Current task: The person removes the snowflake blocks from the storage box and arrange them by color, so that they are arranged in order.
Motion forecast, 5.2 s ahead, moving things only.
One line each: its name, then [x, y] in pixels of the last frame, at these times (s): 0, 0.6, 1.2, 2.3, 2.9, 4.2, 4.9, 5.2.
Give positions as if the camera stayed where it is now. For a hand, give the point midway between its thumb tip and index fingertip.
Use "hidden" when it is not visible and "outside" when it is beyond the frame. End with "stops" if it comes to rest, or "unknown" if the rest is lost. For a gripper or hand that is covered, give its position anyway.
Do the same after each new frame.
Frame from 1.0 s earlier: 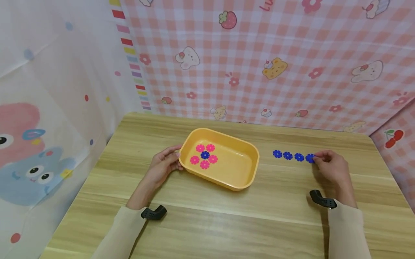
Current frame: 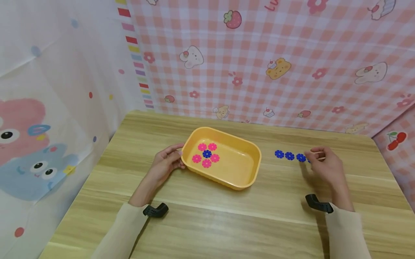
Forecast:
right hand: [302, 151] [283, 147] [262, 145] [231, 151] [220, 150] [208, 149] [207, 152] [206, 152]

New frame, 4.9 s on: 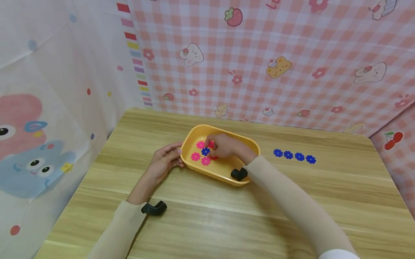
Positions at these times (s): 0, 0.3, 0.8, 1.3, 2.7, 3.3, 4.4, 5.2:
blue snowflake block: [206, 152] [204, 152] [205, 152] [208, 152] [257, 148] [283, 143] [322, 158] [322, 162]
right hand: [206, 151] [205, 151] [206, 151] [209, 149] [257, 147] [282, 143] [319, 157] [321, 157]

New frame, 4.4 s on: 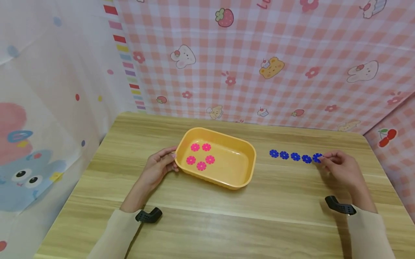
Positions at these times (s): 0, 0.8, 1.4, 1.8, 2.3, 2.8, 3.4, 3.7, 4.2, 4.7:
right hand: [315, 156] [316, 157] [307, 150] [295, 151] [275, 152] [259, 152] [231, 150] [221, 153] [212, 155] [212, 157]

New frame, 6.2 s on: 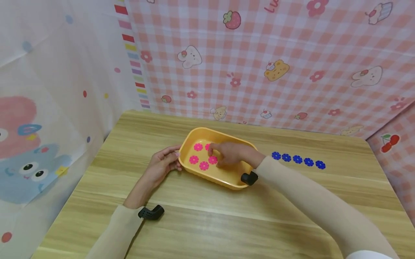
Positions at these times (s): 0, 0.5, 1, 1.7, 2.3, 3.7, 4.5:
pink snowflake block: [213, 160] [217, 163] [220, 162] [237, 160] [264, 156] [275, 168] [277, 167]
right hand: [212, 159] [217, 160] [220, 158] [237, 158] [264, 156] [275, 166] [277, 162]

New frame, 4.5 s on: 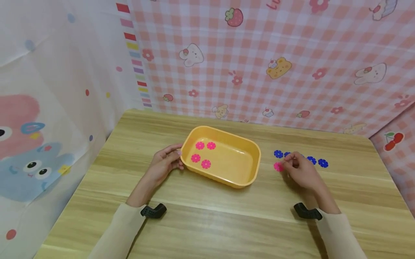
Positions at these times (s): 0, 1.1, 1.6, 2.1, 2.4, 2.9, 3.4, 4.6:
right hand: [279, 160] [251, 148] [232, 150] [216, 150] [209, 155] [206, 160] [207, 160] [210, 163]

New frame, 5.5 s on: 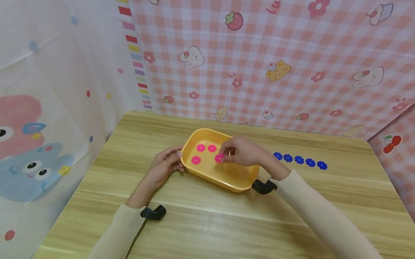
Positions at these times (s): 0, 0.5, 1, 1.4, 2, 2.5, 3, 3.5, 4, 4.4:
pink snowflake block: [219, 158] [229, 159] [242, 158] [258, 159] [282, 161] [296, 165] [290, 169] stops
right hand: [219, 159] [228, 158] [241, 157] [256, 158] [279, 158] [293, 162] [287, 167] [286, 168] [287, 161] [277, 153]

